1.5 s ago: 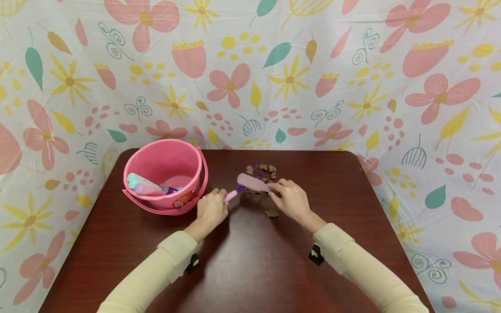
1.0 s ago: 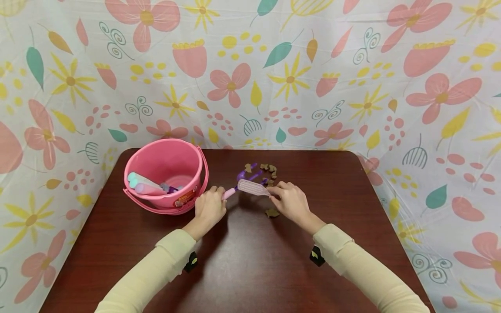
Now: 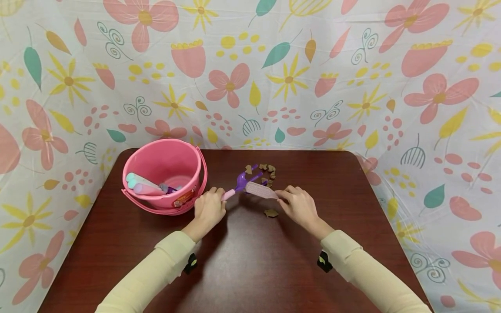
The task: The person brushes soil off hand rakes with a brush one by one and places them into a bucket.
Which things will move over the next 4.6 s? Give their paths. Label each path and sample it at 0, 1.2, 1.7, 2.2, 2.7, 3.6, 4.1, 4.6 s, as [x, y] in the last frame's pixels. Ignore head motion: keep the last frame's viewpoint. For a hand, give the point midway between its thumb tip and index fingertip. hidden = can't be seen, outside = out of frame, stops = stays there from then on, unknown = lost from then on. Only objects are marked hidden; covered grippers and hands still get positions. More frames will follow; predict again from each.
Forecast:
pink cleaning brush: [268, 193] [264, 188] [266, 191] [268, 194] [261, 190] [270, 189] [274, 186] [278, 188]

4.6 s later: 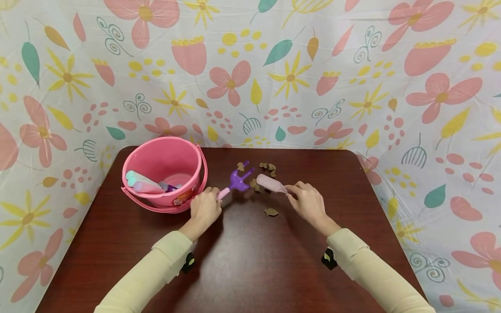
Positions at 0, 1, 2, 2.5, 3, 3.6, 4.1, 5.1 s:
purple hand rake with pink handle: [231, 188] [235, 191] [242, 198] stops
pink cleaning brush: [279, 187] [263, 183] [267, 181] [267, 176] [261, 178] [264, 181] [269, 174] [272, 173]
left hand: [228, 199] [231, 201] [239, 208] stops
right hand: [294, 191] [279, 187] [281, 184] [281, 179] [276, 182] [278, 184] [283, 176] [288, 176]

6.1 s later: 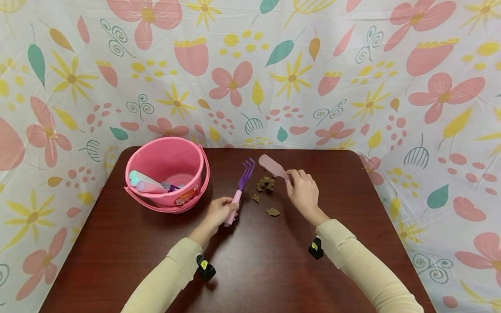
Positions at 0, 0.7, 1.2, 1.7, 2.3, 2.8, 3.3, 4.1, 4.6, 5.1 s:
purple hand rake with pink handle: [240, 189] [243, 184] [246, 185] [247, 187] [249, 189] [252, 191] [254, 191] [252, 191] stops
pink cleaning brush: [279, 171] [271, 175] [259, 181] [260, 181] [264, 180] [271, 175] [275, 170] [278, 167] [264, 184] [267, 181]
left hand: [246, 204] [252, 199] [254, 199] [254, 201] [255, 203] [258, 206] [260, 208] [257, 207] stops
right hand: [296, 176] [285, 179] [273, 185] [274, 185] [278, 184] [283, 180] [289, 174] [291, 172] [278, 186] [281, 183]

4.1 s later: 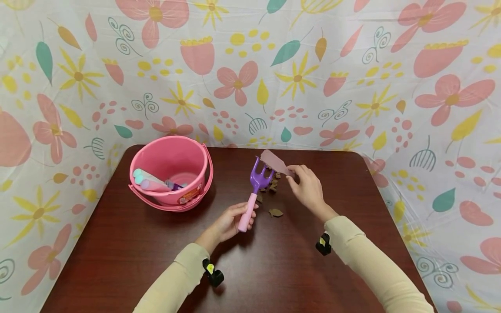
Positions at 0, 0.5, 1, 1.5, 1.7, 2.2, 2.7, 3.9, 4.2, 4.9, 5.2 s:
purple hand rake with pink handle: [255, 191] [253, 189] [254, 189] [254, 191] [251, 193] [247, 191] [250, 189] [224, 165] [211, 157] [175, 151] [165, 151]
pink cleaning brush: [282, 168] [268, 184] [271, 181] [277, 172] [281, 168] [286, 170] [289, 172] [292, 174] stops
left hand: [261, 207] [260, 204] [260, 205] [259, 207] [258, 208] [252, 207] [251, 204] [216, 169] [202, 162] [164, 155] [155, 154]
right hand: [296, 173] [282, 187] [285, 184] [290, 176] [295, 173] [300, 176] [303, 178] [307, 179] stops

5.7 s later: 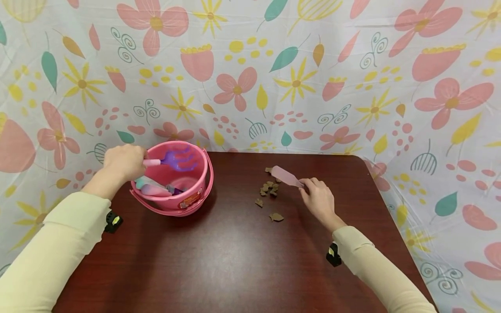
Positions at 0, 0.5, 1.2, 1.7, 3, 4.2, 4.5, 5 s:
purple hand rake with pink handle: [163, 162] [166, 168] [171, 179] [171, 185] [166, 184] stops
pink cleaning brush: [293, 180] [292, 181] [294, 182] [294, 182] [298, 185] [312, 189] [314, 193] [315, 196]
left hand: [153, 164] [155, 169] [166, 174] [175, 182] [181, 166] [202, 168] [209, 169] [219, 174]
right hand: [308, 185] [308, 186] [309, 187] [309, 187] [315, 190] [324, 196] [325, 199] [327, 201]

